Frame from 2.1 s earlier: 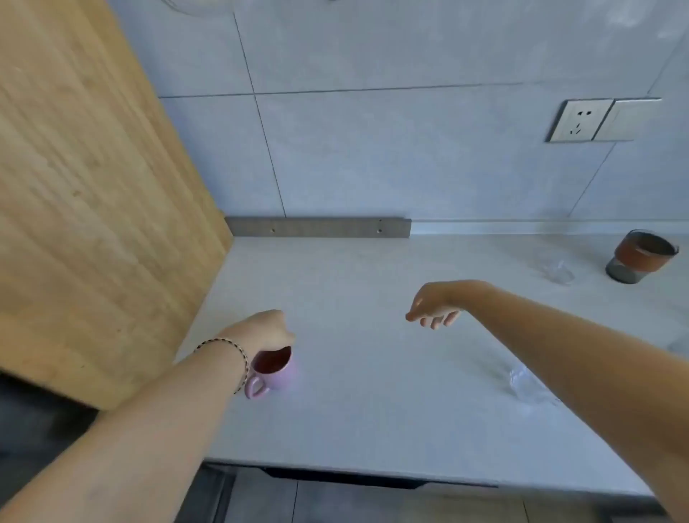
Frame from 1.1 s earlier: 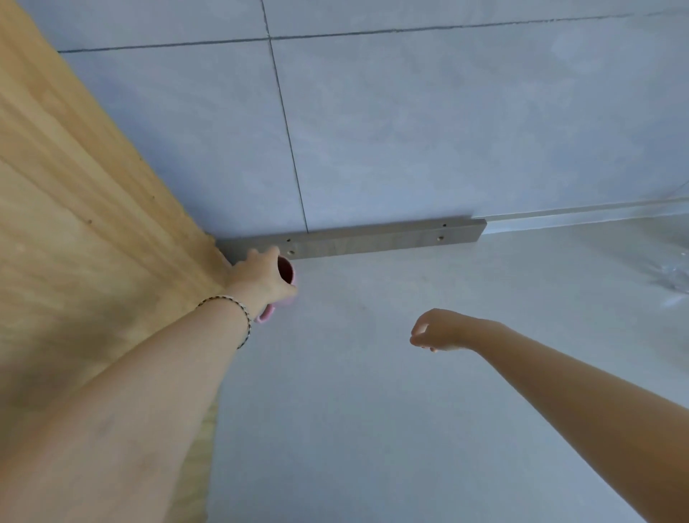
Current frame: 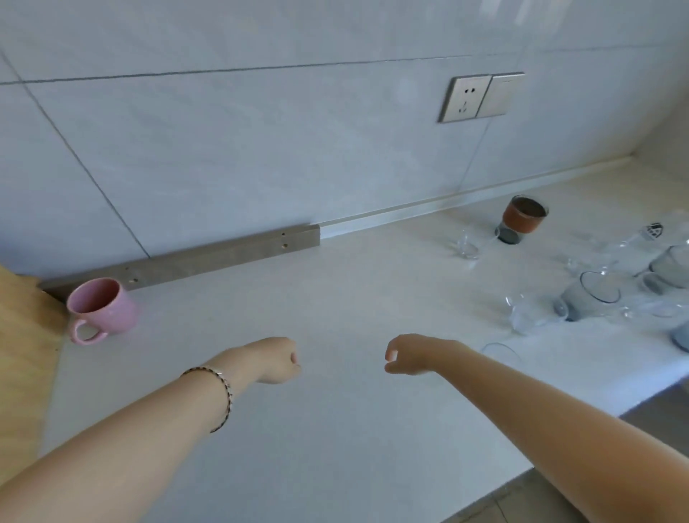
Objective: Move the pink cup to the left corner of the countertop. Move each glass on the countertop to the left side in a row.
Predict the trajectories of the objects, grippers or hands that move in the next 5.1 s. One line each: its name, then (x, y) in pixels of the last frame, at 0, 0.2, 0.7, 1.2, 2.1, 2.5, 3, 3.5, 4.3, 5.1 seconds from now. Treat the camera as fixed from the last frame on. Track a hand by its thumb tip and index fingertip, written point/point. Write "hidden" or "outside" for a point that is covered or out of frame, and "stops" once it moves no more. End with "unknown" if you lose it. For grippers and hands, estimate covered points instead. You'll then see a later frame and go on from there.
clear glass cup: (502, 358) (502, 358) (488, 369) (330, 339) (183, 284) stops
clear textured glass mug: (532, 313) (532, 313) (532, 313) (532, 313) (532, 313) (532, 313) (532, 313) (508, 306) (292, 307) (246, 272)
left hand: (292, 366)/(288, 364) (356, 372)/(357, 375) (363, 382)/(371, 380) (210, 384)/(208, 387) (137, 357)/(117, 358) (238, 346)/(236, 355) (410, 321)/(406, 330) (413, 320)/(412, 328) (212, 368)/(211, 375) (193, 355)/(190, 365)
right hand: (386, 362)/(386, 356) (467, 348)/(461, 339) (492, 391)/(475, 341) (331, 362)/(321, 315) (181, 299)/(193, 260) (327, 327)/(327, 317) (512, 307)/(502, 282) (517, 324)/(510, 285) (286, 327)/(287, 284) (285, 310)/(292, 288)

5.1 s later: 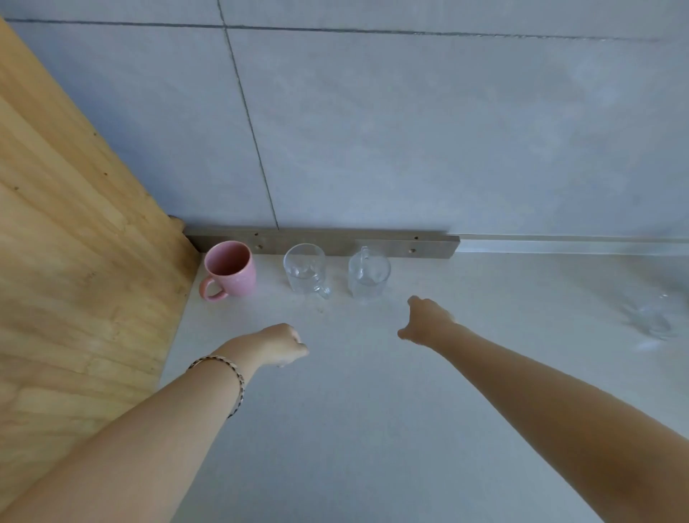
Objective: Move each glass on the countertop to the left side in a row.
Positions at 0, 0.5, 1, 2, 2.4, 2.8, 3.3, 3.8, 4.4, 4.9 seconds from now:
gray ribbed tumbler: outside outside outside (513, 356) (436, 267) (446, 272) stops
clear faceted glass mug: (657, 315) (657, 315) (657, 315) (657, 315) (657, 315) (657, 315) (657, 315) (655, 310) (618, 345) (398, 384)
left hand: (300, 350)/(294, 359) (497, 397)/(491, 405) (673, 445)/(679, 458) (386, 381)/(382, 390) (337, 343)/(333, 351) (359, 351)/(354, 353) (506, 383)/(507, 389) (564, 396)/(570, 399) (487, 432)/(492, 445) (282, 452)/(275, 469)
right hand: (401, 330)/(412, 305) (628, 417)/(617, 397) outside (524, 378)/(512, 321) (435, 280)/(440, 243) (454, 296)/(473, 246) (638, 366)/(626, 351) (688, 337)/(679, 285) (653, 378)/(634, 321) (405, 432)/(400, 358)

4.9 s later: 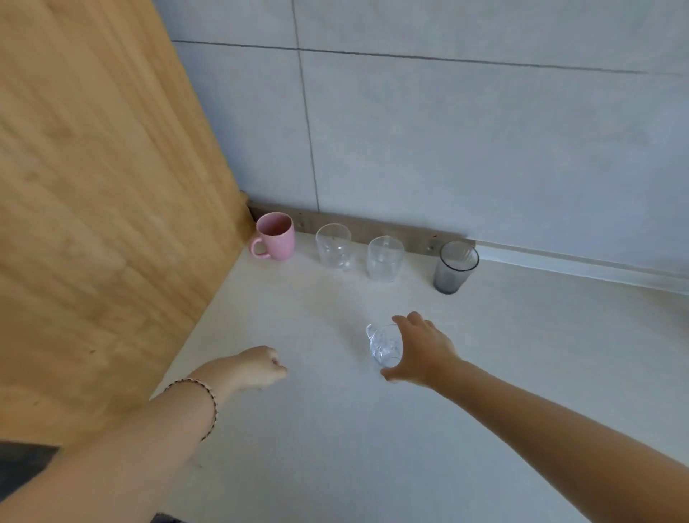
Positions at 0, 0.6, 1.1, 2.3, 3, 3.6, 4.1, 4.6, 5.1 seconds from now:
clear faceted glass mug: (386, 344) (271, 287) stops
yellowish clear glass mug: hidden hidden hidden outside outside (416, 353) (317, 289) stops
left hand: (281, 369)/(273, 378) (195, 346)/(184, 346) (224, 348)/(212, 344) outside (600, 466)/(609, 473) (317, 370)/(311, 366) (257, 352)/(249, 347) (291, 350)/(283, 348) (475, 404)/(480, 405)
right hand: (381, 372)/(390, 318) (235, 295)/(263, 268) (286, 347)/(300, 324) outside outside (408, 371)/(411, 319) (309, 300)/(314, 264) (355, 341)/(368, 324) (620, 473)/(616, 458)

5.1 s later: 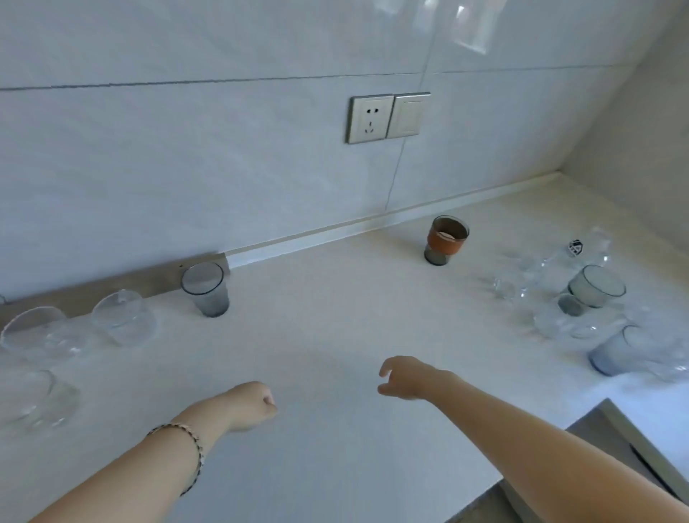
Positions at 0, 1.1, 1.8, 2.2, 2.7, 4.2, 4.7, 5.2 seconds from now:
frosted clear glass mug: (562, 317) (546, 319) (323, 354) (149, 378) (133, 361) hidden hidden (132, 362)
clear glass mug: (515, 284) (515, 284) (515, 284) (515, 284) (515, 284) (515, 284) (512, 283) (395, 325)
left hand: (268, 407)/(264, 409) (410, 354)/(417, 351) (219, 435)/(213, 444) (39, 508)/(13, 514) (52, 505)/(26, 507) (453, 348)/(463, 346) (421, 354)/(427, 352) (311, 392)/(311, 394)
right hand: (379, 384)/(380, 371) (550, 325)/(558, 294) (320, 380)/(312, 328) (122, 410)/(140, 346) (127, 387)/(134, 321) (536, 283)/(544, 271) (512, 292)/(515, 264) (397, 346)/(385, 299)

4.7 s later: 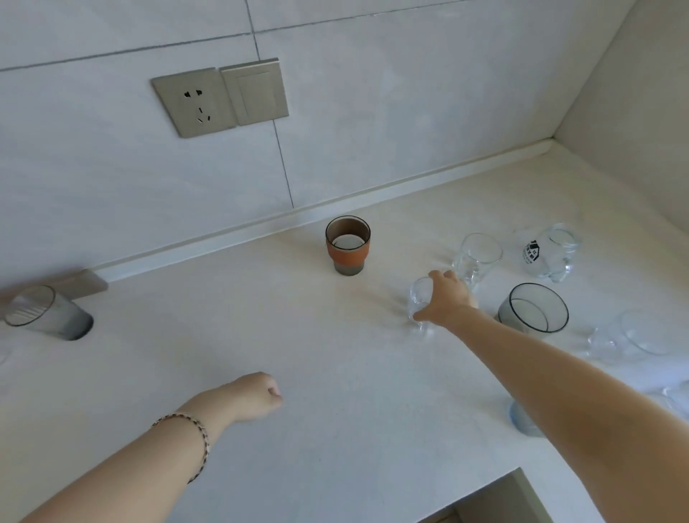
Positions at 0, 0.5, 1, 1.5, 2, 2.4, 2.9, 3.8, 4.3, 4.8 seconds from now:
clear glass mug: (425, 302) (223, 369) (22, 382) (31, 367) (32, 373) stops
blue-gray ribbed tumbler: (525, 418) (525, 418) (525, 418) (525, 418) (525, 418) (525, 418) (537, 408) (4, 492) outside outside
left hand: (273, 397)/(268, 400) (108, 448)/(90, 456) outside outside (55, 448)/(25, 456) (287, 417)/(278, 426) (323, 441)/(322, 447) outside outside outside
right hand: (413, 317)/(430, 277) (210, 399)/(221, 334) outside/(41, 355) (3, 385)/(56, 339) (184, 415)/(208, 398) (443, 391)/(456, 367) (537, 426)/(536, 368) outside outside outside

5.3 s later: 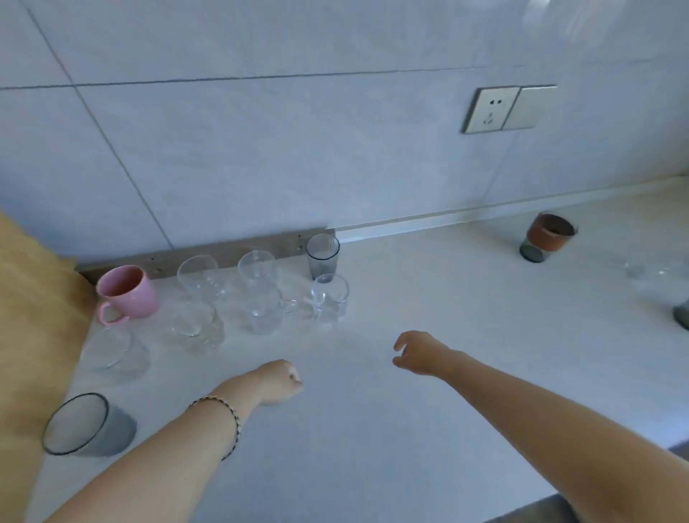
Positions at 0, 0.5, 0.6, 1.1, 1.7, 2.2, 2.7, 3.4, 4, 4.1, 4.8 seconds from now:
dark glass with orange band: (547, 237) (547, 237) (547, 237) (555, 234) (480, 282) (285, 410) (192, 396) (197, 397) hidden hidden hidden
left hand: (296, 383)/(290, 384) (499, 306)/(504, 311) (523, 286)/(524, 291) (571, 241)/(540, 211) (492, 297)/(460, 259) (301, 421)/(270, 365) (219, 395)/(179, 359) (390, 363)/(393, 367) (599, 334)/(616, 330) (614, 333)/(631, 330) (563, 329)/(577, 327)
right hand: (396, 359)/(395, 349) (597, 321)/(590, 317) (611, 309)/(603, 307) (621, 283)/(617, 285) (566, 297)/(561, 298) (416, 359)/(413, 346) (368, 386)/(369, 372) (459, 382)/(456, 367) outside outside outside

